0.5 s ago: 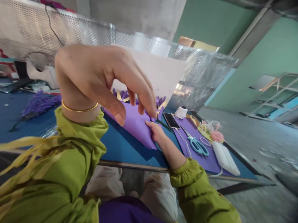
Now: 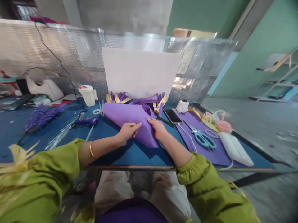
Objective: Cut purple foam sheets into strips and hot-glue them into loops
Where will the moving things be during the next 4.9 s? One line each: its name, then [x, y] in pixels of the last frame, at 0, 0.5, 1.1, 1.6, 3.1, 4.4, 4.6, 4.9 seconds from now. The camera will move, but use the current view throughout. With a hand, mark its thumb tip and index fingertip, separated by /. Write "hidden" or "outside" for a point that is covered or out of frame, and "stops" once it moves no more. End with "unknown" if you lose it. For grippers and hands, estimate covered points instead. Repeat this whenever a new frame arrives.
large purple foam sheet: [133, 121] [136, 115] [129, 126] [124, 133] [125, 133] [125, 134] stops
light blue scissors: [201, 138] [201, 138] [196, 135] [210, 137] [184, 195] [175, 180] [175, 180] [174, 176]
left hand: [142, 124]/[137, 131] [120, 105]/[118, 107] [114, 128]/[112, 125] [97, 140]/[98, 140] [149, 149]/[149, 152] [152, 152]/[154, 155] [153, 152]/[154, 155] [154, 155]/[154, 160]
right hand: [145, 119]/[147, 118] [151, 115]/[151, 116] [200, 139]/[201, 140] [207, 135]/[205, 134] [186, 200]/[177, 202] [168, 178]/[174, 193] [167, 180]/[174, 194] [168, 177]/[172, 191]

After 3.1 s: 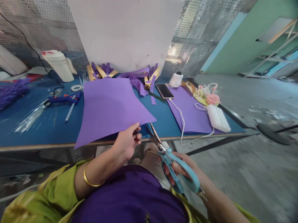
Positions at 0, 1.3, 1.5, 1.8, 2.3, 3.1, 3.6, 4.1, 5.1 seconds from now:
light blue scissors: [170, 160] [162, 148] [162, 148] [161, 145] [161, 144] [155, 137] [151, 129] [150, 128] [146, 120]
left hand: [139, 124]/[138, 126] [142, 126]/[144, 129] [143, 126]/[144, 129] [144, 129]/[144, 133] [143, 129]/[144, 134] [143, 130]/[144, 136] [144, 131]/[143, 137] [144, 131]/[144, 137] [145, 133]/[144, 140]
right hand: [171, 164]/[163, 165] [156, 148]/[161, 159] [155, 149]/[161, 159] [156, 147]/[160, 157] [154, 145]/[160, 155] [149, 138]/[154, 146] [145, 129]/[150, 139] [145, 127]/[150, 138] [141, 118]/[148, 126]

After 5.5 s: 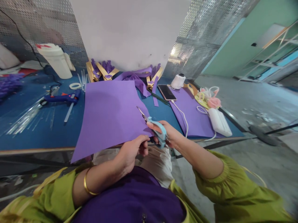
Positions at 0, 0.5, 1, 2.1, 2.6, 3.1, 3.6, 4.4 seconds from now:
large purple foam sheet: [114, 115] [115, 117] [116, 119] [117, 122] [118, 120] [127, 108] [132, 110] [128, 103]
light blue scissors: [153, 125] [151, 121] [150, 118] [148, 113] [147, 111] [155, 87] [157, 84] [153, 89]
left hand: [148, 137]/[148, 143] [149, 140]/[148, 149] [151, 143]/[150, 151] [154, 146]/[152, 157] [159, 158]/[159, 165] unknown
right hand: [144, 123]/[153, 131] [144, 115]/[148, 123] [142, 114]/[148, 122] [141, 109]/[144, 115] [139, 108]/[147, 116] [152, 91]/[156, 96] [154, 90]/[157, 92] [148, 95]/[148, 92]

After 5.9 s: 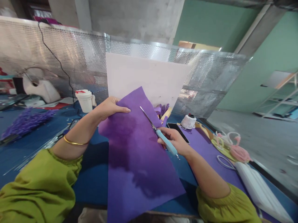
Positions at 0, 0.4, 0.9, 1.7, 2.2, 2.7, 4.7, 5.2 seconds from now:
large purple foam sheet: [135, 155] [135, 155] [136, 157] [135, 158] [135, 159] [135, 161] [122, 128] [112, 130]
light blue scissors: [161, 134] [160, 134] [159, 135] [159, 135] [159, 135] [158, 134] [210, 157] hidden
left hand: [131, 112]/[130, 109] [130, 112]/[129, 109] [134, 115]/[132, 112] [134, 116]/[133, 112] [136, 118]/[135, 115] [138, 122]/[133, 121] [121, 102]/[119, 104] [128, 100]/[125, 101]
right hand: [155, 141]/[157, 138] [155, 141]/[157, 139] [153, 141]/[158, 141] [154, 140]/[159, 141] [154, 140]/[159, 142] [153, 140]/[158, 141] [213, 159]/[219, 165] [165, 138]/[158, 122]

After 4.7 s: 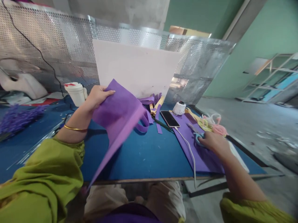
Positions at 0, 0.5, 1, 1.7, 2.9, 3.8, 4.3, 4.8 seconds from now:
large purple foam sheet: [119, 118] [110, 120] [127, 111] [134, 143] [133, 144] [127, 131] [128, 137] [129, 133]
light blue scissors: [197, 136] hidden hidden [201, 142] stops
long purple foam strip: [143, 126] [143, 126] [143, 126] [143, 126] [140, 88] [139, 105] stops
left hand: [116, 93]/[114, 95] [122, 89]/[120, 91] [109, 78]/[107, 78] [84, 138]/[90, 140] [128, 159]/[129, 161] [102, 131]/[111, 124] [115, 154]/[123, 147] [126, 142]/[122, 145]
right hand: [199, 137]/[204, 141] [159, 119]/[152, 106] [156, 122]/[156, 115] [179, 165]/[169, 165] [141, 90]/[144, 92] [161, 141]/[153, 131] [155, 154]/[149, 150] [155, 145]/[154, 145]

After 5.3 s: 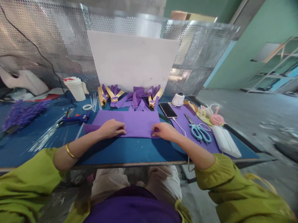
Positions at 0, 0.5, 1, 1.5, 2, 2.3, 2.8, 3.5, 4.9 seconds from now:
left hand: [126, 131]/[122, 132] [129, 137]/[145, 139] [141, 150]/[150, 138] [142, 151]/[149, 137] [136, 150]/[142, 136] [130, 150]/[134, 136] [113, 129]/[110, 128] [115, 141]/[122, 134] [97, 156]/[93, 136]
right hand: [153, 135]/[153, 132] [153, 135]/[153, 132] [162, 134]/[164, 128] [148, 148]/[149, 135] [137, 148]/[144, 135] [128, 148]/[137, 134] [117, 151]/[126, 132] [116, 151]/[125, 134] [115, 154]/[126, 133]

